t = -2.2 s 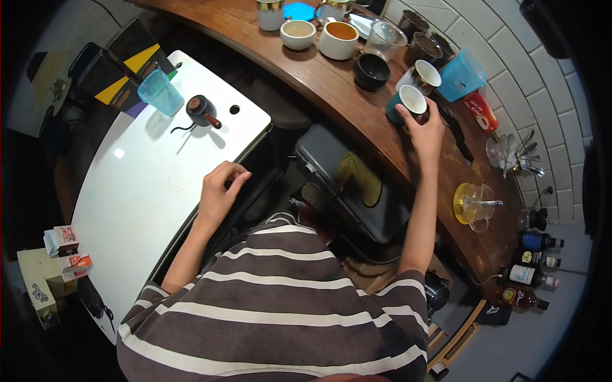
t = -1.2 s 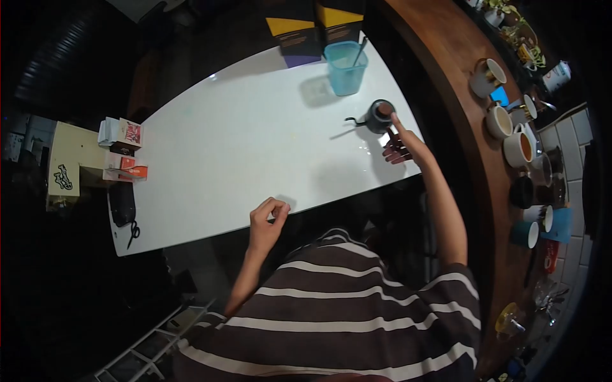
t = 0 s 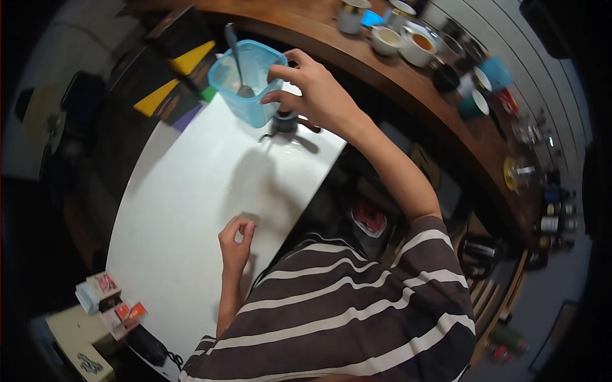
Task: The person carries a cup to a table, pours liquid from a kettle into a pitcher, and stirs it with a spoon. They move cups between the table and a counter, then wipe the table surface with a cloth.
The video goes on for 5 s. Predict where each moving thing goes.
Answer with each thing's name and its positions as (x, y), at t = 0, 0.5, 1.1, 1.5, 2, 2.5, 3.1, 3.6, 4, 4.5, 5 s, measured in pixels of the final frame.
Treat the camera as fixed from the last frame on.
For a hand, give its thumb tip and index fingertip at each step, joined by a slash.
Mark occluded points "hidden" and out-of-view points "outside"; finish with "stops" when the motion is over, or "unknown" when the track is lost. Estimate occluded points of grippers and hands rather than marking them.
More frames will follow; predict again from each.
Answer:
black gooseneck kettle: (285, 120) (285, 120) (285, 120) (285, 120) (285, 120) (285, 120) (285, 120) (285, 120) (282, 118) (275, 122) (227, 127)
translucent blue plastic container with spoon: (249, 83) (511, 159) (556, 181) (543, 166) (537, 164) stops
left hand: (253, 220)/(252, 224) (387, 208)/(383, 211) (446, 213)/(441, 217) (447, 214)/(441, 219) (447, 216)/(439, 222) (446, 218)/(442, 221) (416, 223)/(412, 228) (330, 268)/(332, 272) (265, 283)/(270, 287) (234, 283)/(239, 287) (228, 289)/(235, 292)
right hand: (265, 103)/(269, 81) (525, 185)/(530, 176) (565, 186)/(567, 183) (549, 168)/(552, 167) (543, 166)/(546, 165) (542, 170)/(546, 169) (524, 191)/(519, 192) (308, 111)/(323, 112) (289, 101)/(303, 127) (277, 105)/(299, 124) (227, 129)/(265, 133)

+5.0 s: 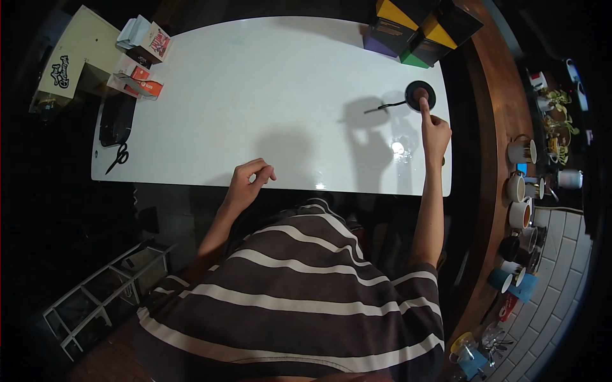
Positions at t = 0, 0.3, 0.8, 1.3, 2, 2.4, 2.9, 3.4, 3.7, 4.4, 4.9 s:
black gooseneck kettle: (420, 96) (390, 74) (302, 46) (242, 49) (403, 148) (457, 179) (444, 123) (436, 116) stops
left hand: (272, 166)/(270, 175) (255, 166)/(255, 176) (211, 190)/(215, 199) (158, 174)/(162, 182) (230, 153)/(227, 164) (322, 175)/(312, 185) (330, 201)/(322, 211) (332, 202)/(325, 212) (356, 202)/(349, 203) (404, 232)/(396, 229) (433, 265)/(448, 258)
right hand: (421, 97)/(427, 131) (388, 77)/(401, 102) (293, 48)/(321, 69) (232, 48)/(257, 72) (417, 163)/(398, 180) (467, 193)/(448, 202) (456, 127)/(443, 139) (449, 119)/(431, 132) (462, 198)/(455, 199) (432, 285)/(438, 286) (477, 280)/(475, 277)

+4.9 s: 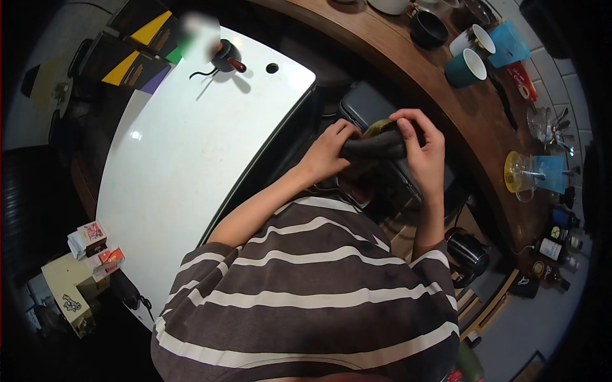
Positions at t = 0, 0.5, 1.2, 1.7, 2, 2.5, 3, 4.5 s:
black gooseneck kettle: (226, 56) (226, 56) (226, 56) (226, 56) (226, 56) (226, 56) (226, 56) (111, 138)
gray and olive cleaning cloth: (373, 145) (316, 152) (275, 175) (172, 239) (131, 252) (140, 241) (135, 242) (142, 238)
left hand: (353, 154)/(360, 130) (282, 177)/(290, 151) (265, 170)/(255, 157) (139, 250)/(138, 249) (105, 261)/(103, 262) (135, 245)/(124, 248) (132, 243)/(121, 242) (123, 238)/(116, 236)
right hand: (403, 115)/(398, 115) (335, 122)/(325, 117) (244, 175)/(235, 169) (168, 202)/(163, 196) (118, 223)/(114, 220) (134, 242)/(123, 230) (124, 233)/(114, 224) (99, 139)/(119, 144)

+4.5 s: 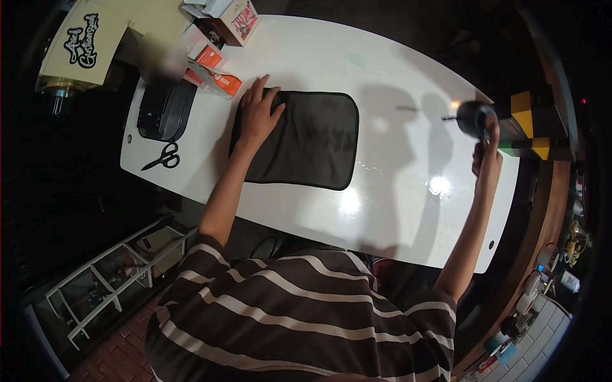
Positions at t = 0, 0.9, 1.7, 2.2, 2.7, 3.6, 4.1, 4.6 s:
black gooseneck kettle: (475, 118) (344, 7) (439, 74) (504, 197) (521, 159) (508, 200) (505, 193) (503, 190)
gray and olive cleaning cloth: (298, 138) (272, 167) (287, 166) (308, 170) (321, 175) (323, 177) (319, 182) (320, 184)
left hand: (281, 100)/(277, 84) (265, 178)/(266, 173) (269, 146)/(267, 134) (277, 138)/(271, 129) (288, 147)/(283, 143) (288, 145)/(279, 142) (277, 154)/(268, 151) (284, 173)/(284, 163)
right hand: (496, 124)/(479, 148) (334, 7)/(363, 32) (468, 72)/(447, 105) (517, 202)/(498, 208) (516, 161)/(510, 173) (520, 203)/(504, 211) (515, 195)/(499, 204) (512, 194)/(497, 209)

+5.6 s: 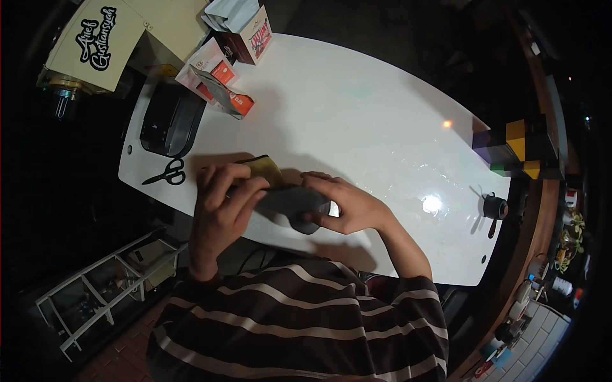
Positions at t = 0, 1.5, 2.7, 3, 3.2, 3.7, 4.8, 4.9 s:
gray and olive cleaning cloth: (285, 196) (340, 142) (324, 102) (315, 124) (312, 144) (322, 193) (355, 181) (339, 161)
left hand: (260, 191)/(262, 182) (273, 78)/(271, 73) (324, 81)/(323, 64) (313, 104)/(310, 86) (307, 125)/(302, 106) (314, 177)/(302, 156) (351, 162)/(334, 137) (336, 140)/(317, 116)
right hand: (313, 214)/(295, 188) (409, 122)/(411, 114) (331, 84)/(336, 66) (321, 107)/(323, 86) (316, 128)/(318, 106) (324, 180)/(326, 154) (366, 163)/(375, 137) (348, 144)/(354, 118)

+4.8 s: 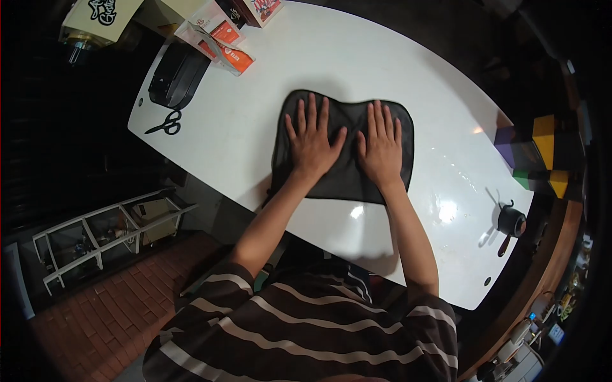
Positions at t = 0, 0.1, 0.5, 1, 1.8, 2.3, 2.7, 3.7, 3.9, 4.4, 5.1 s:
gray and olive cleaning cloth: (344, 149) (330, 125) (305, 61) (311, 51) (324, 152) (381, 61) (330, 68) (398, 147) (389, 140) (373, 88) (313, 94)
left hand: (343, 128)/(325, 96) (329, 102)/(311, 75) (303, 39)/(297, 26) (309, 31)/(301, 15) (317, 145)/(312, 107) (383, 50)/(381, 29) (323, 56)/(322, 37) (241, 130)/(223, 110) (172, 156)/(153, 165) (163, 147)/(179, 137) (168, 147)/(177, 143)
right hand: (361, 131)/(373, 103) (342, 107)/(351, 80) (309, 43)/(312, 24) (317, 33)/(322, 16) (342, 157)/(363, 133) (400, 48)/(413, 34) (333, 55)/(344, 36) (399, 129)/(418, 109) (370, 120)/(394, 98) (351, 63)/(370, 44) (284, 77)/(299, 55)

